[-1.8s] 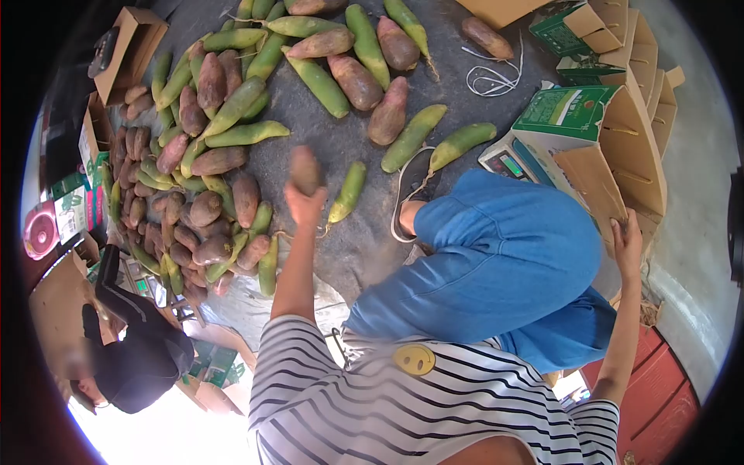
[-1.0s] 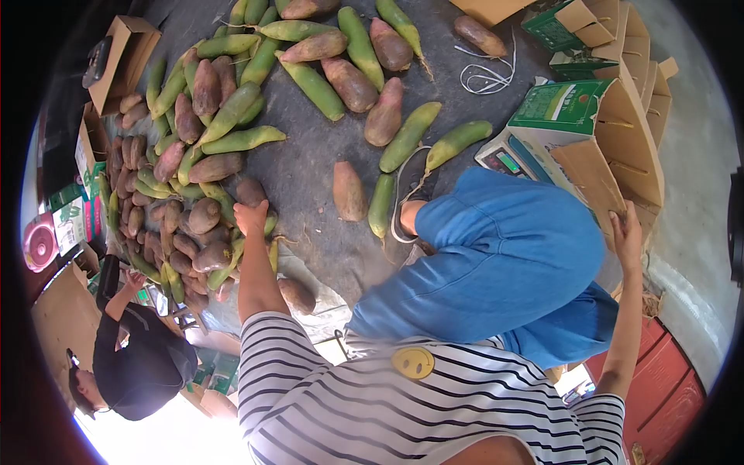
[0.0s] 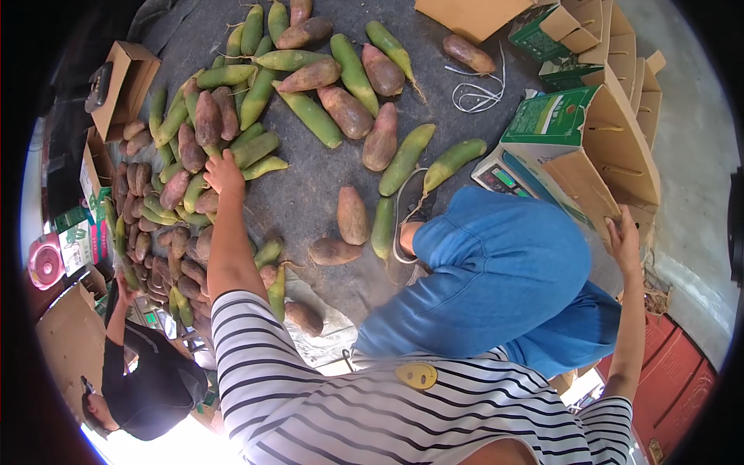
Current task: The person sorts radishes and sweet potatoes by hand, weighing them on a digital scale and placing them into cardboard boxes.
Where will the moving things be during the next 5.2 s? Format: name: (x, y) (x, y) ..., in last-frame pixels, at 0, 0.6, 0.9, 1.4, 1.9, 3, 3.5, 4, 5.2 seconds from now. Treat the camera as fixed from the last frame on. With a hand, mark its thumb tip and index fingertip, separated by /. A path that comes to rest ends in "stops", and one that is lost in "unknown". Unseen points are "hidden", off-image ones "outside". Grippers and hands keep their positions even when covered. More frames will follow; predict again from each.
pale green radish: (250, 151) (346, 184) (367, 183) (367, 183) (367, 183) (367, 183) (360, 175) (387, 185) (577, 162)
slender curved green radish: (263, 167) (263, 167) (263, 167) (258, 173) (359, 197) (593, 174) stops
green printed cardboard box: (587, 157) (583, 157) (584, 158) (583, 157) (608, 163) (616, 199) (613, 189) (611, 190) (607, 185)
left hand: (230, 163)/(226, 156) (344, 213)/(328, 192) (296, 176)/(281, 157) (288, 175)/(289, 168) (329, 190)/(309, 178) (411, 163)/(393, 154) (387, 181)/(377, 189) (393, 211)/(393, 206) (449, 186)/(444, 158)

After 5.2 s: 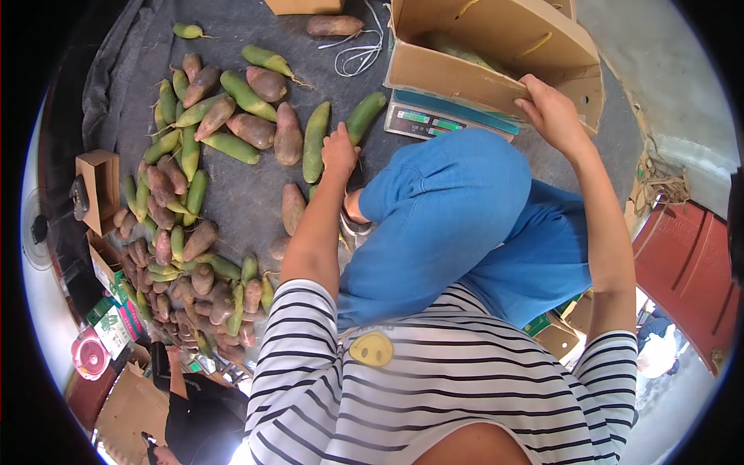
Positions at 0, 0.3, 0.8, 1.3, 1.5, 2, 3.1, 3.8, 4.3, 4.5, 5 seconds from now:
green radish with long root: (363, 117) (359, 119) (312, 34) (438, 51) stops
pinkish purple sweet potato: (287, 135) (287, 135) (287, 135) (287, 135) (287, 135) (287, 135) (287, 135) (287, 135) (286, 137) (287, 132) (352, 104)
green printed cardboard box: (491, 64) (495, 57) (511, 61) (528, 68) (527, 73) (526, 67) (514, 57) (511, 56) (496, 51) (492, 50) (507, 56)
left hand: (359, 150)/(342, 127) (355, 140)/(345, 138) (331, 101)/(303, 65) (382, 94)/(368, 69) (290, 186)/(290, 172) (312, 213)/(305, 210) (317, 156)/(309, 155) (338, 42)/(321, 32) (290, 162)/(272, 161) (300, 150)/(271, 147) (308, 149)/(303, 156)

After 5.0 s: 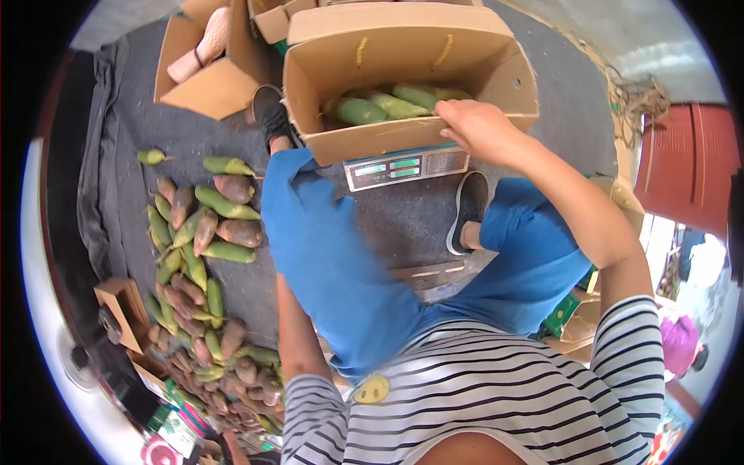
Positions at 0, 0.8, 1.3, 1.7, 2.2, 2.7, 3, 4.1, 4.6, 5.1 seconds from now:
brown sweet potato: (303, 292) (303, 292) (303, 292) (302, 287) (296, 74) (389, 78) stops
pinkish purple sweet potato: (316, 176) (437, 78) stops
left hand: (292, 234)/(292, 239) (312, 103)/(272, 73) (307, 298)/(286, 297) (311, 284)/(301, 288) (326, 127)/(263, 53) (412, 80)/(401, 47) (363, 89)/(344, 68) (354, 43)/(369, 38) (372, 39)/(367, 23) (360, 41)/(373, 26)
right hand: (446, 132)/(449, 118) (448, 132)/(452, 119) (440, 130)/(440, 116) (442, 130)/(438, 112) (444, 129)/(449, 116) (445, 132)/(446, 119) (458, 114)/(459, 96) (453, 51)/(409, 38) (441, 48)/(407, 33) (441, 53)/(409, 31)

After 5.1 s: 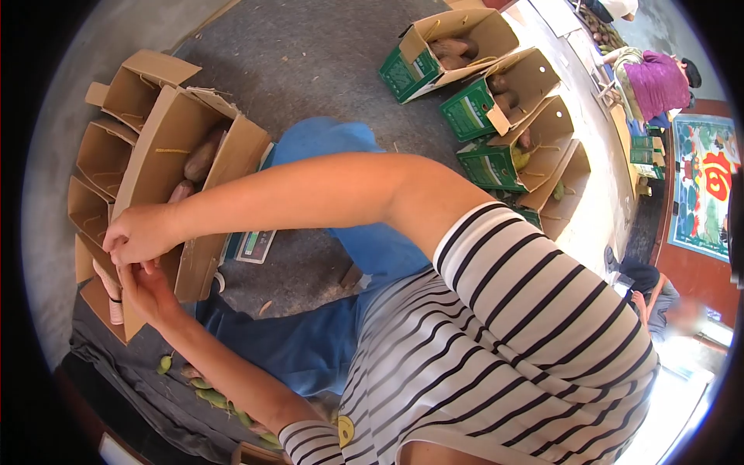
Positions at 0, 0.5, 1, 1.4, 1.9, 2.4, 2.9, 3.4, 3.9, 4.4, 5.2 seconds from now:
green printed cardboard box: (192, 186) (192, 186) (192, 186) (192, 186) (192, 186) (192, 186) (192, 186) (192, 186) (192, 186) (188, 188) (216, 155)
left hand: (121, 262)/(118, 241) (124, 258)/(125, 241) (127, 244)/(126, 241) (124, 245)/(127, 240) (121, 245)/(124, 239) (124, 243)/(126, 236) (124, 244)/(126, 237) (130, 244)/(130, 242) (140, 240)/(140, 235) (173, 236)/(158, 235) (219, 208)/(212, 206)
right hand: (119, 262)/(114, 252) (115, 258)/(112, 256) (114, 190)/(113, 229) (106, 201)/(114, 232) (106, 216)/(114, 238) (108, 231)/(116, 237) (113, 246)/(124, 252) (125, 185)/(130, 188) (130, 186)/(135, 181) (151, 144)/(138, 135) (193, 114)/(193, 101)

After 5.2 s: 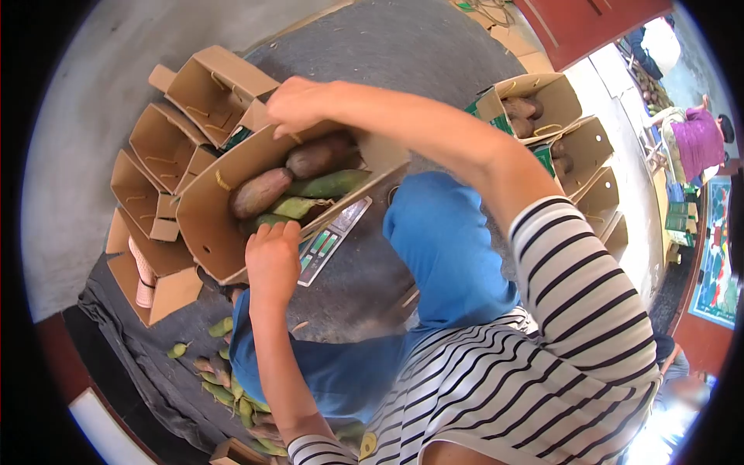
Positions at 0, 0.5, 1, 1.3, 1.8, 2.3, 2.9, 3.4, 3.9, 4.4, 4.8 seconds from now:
green printed cardboard box: (291, 180) (457, 54) (466, 61) (462, 62) (468, 70) (459, 64) stops
green printed cardboard box: (219, 95) (219, 95) (219, 95) (219, 95) (219, 95) (224, 108) (243, 81) (248, 176) (264, 193) (262, 184) (266, 187)
left hand: (297, 242)/(291, 239) (437, 13)/(434, 4) (312, 248)/(303, 235) (306, 257)/(296, 243) (312, 256)/(301, 244) (314, 272)/(308, 266) (304, 286)/(291, 279) (245, 267)/(205, 248) (210, 283)/(194, 293) (213, 281)/(209, 280) (233, 397)/(229, 398)
right hand: (279, 139)/(279, 125) (482, 40)/(486, 42) (495, 64)/(496, 71) (495, 58)/(498, 57) (508, 70)/(512, 72) (222, 134)/(227, 124) (233, 77)/(241, 69) (323, 154)/(319, 144) (302, 198)/(293, 190) (291, 207)/(283, 200) (277, 222)/(267, 215)

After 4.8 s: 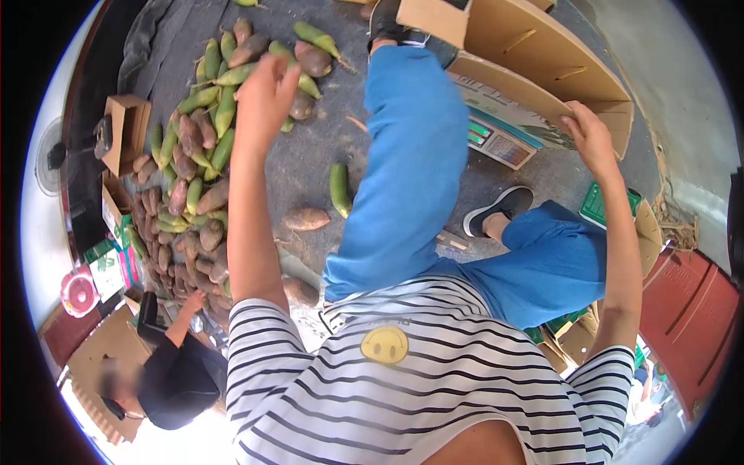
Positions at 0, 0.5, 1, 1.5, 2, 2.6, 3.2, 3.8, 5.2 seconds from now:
short green radish: (339, 189) (339, 189) (336, 161) (614, 46) hidden hidden hidden hidden (488, 56)
small brown sweet potato: (307, 219) (307, 219) (307, 219) (307, 219) (307, 219) (311, 218) (330, 208) (596, 47) hidden
green printed cardboard box: (535, 76) (535, 69) (528, 67) (540, 68) (529, 73) (540, 78) (535, 76) (517, 54) (530, 63)
left hand: (299, 70)/(285, 64) (339, 195)/(320, 188) (345, 170)/(328, 167) (601, 61)/(594, 25) (416, 93)/(412, 72) (311, 222)/(312, 204) (338, 203)/(316, 197) (590, 76)/(584, 21) (285, 114)/(286, 121)
right hand: (567, 117)/(568, 105) (556, 110)/(557, 98) (558, 109)/(557, 99) (559, 111)/(560, 102) (559, 110)/(559, 96) (553, 107)/(553, 98) (555, 107)/(555, 96) (558, 111)/(557, 101) (552, 106)/(551, 97)

